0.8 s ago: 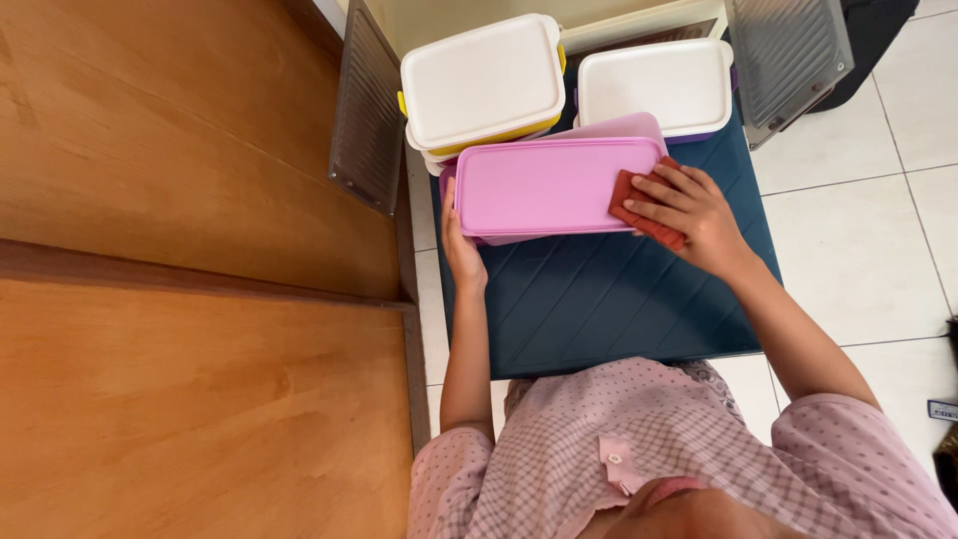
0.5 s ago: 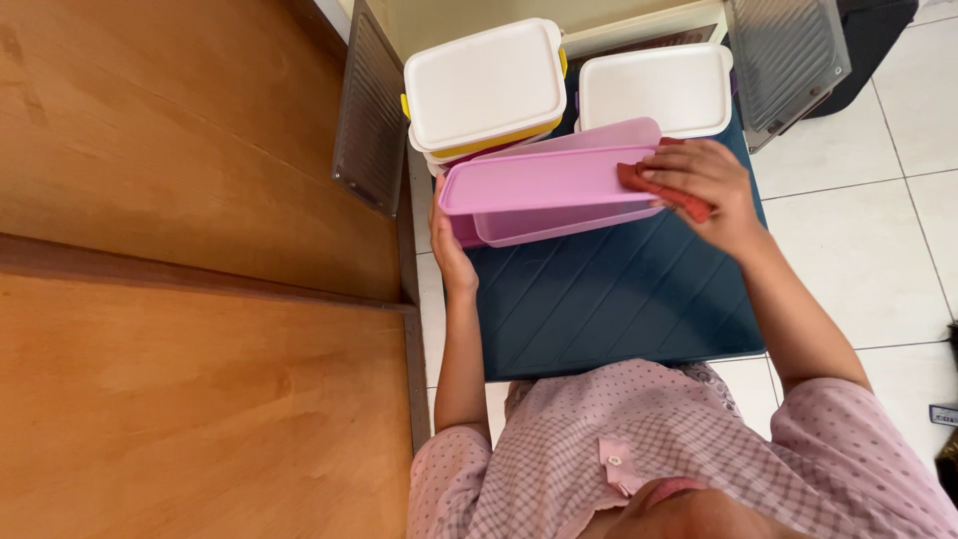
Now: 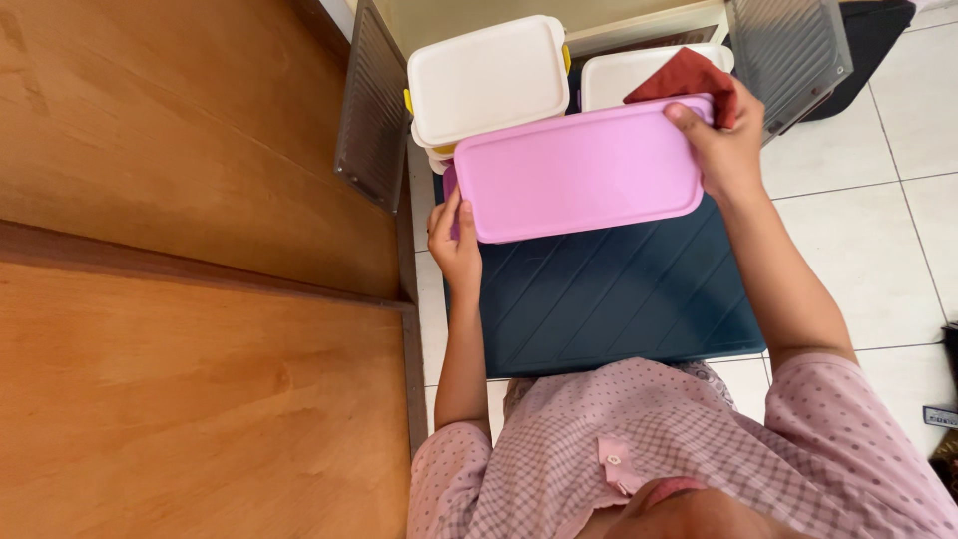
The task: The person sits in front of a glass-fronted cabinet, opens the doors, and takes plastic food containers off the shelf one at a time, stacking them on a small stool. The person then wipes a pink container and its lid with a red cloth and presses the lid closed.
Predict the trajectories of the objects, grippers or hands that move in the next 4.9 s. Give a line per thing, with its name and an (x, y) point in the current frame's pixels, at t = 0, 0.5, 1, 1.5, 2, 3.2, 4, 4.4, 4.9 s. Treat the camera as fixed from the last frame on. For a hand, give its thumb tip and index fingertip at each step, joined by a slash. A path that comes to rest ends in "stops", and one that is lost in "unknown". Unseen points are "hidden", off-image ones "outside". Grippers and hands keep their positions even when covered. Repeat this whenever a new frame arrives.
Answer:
red cloth: (687, 81) (650, 81) (628, 104) (596, 140) (561, 170) (524, 182) (637, 132) (647, 172) (560, 210)
right hand: (668, 110)/(682, 79) (639, 110)/(652, 75) (644, 116)/(634, 85) (610, 147)/(596, 118) (563, 186)/(547, 150) (510, 226)/(500, 179) (604, 163)/(619, 117) (612, 205)/(625, 161) (538, 247)/(535, 205)

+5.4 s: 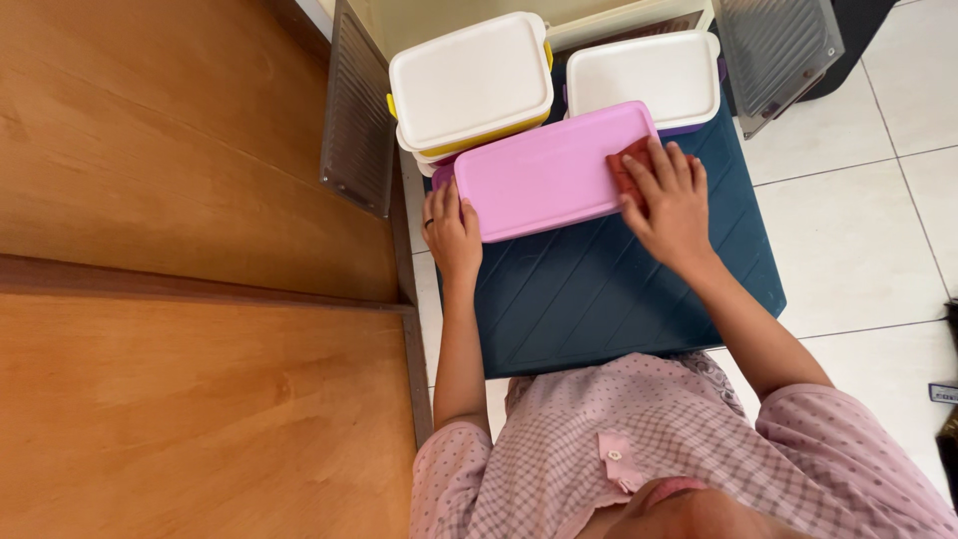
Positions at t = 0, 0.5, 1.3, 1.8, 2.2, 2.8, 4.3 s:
pink plastic lid: (560, 171) (558, 169) (559, 169) (557, 170) (556, 180) (558, 196) (586, 213)
translucent pink container: hidden hidden hidden hidden (556, 177) (552, 167) (584, 173)
red cloth: (635, 171) (670, 164) (651, 231) stops
left hand: (465, 201)/(454, 179) (461, 198)/(451, 177) (467, 196)/(456, 180) (465, 198)/(464, 189) (449, 197)/(446, 179) (444, 203)/(443, 171) (482, 209)/(477, 183)
right hand: (627, 197)/(631, 158) (665, 169)/(675, 142) (662, 164)/(644, 159) (666, 135)/(642, 140) (668, 131)/(636, 134) (664, 139)/(639, 116) (504, 206)/(506, 187)

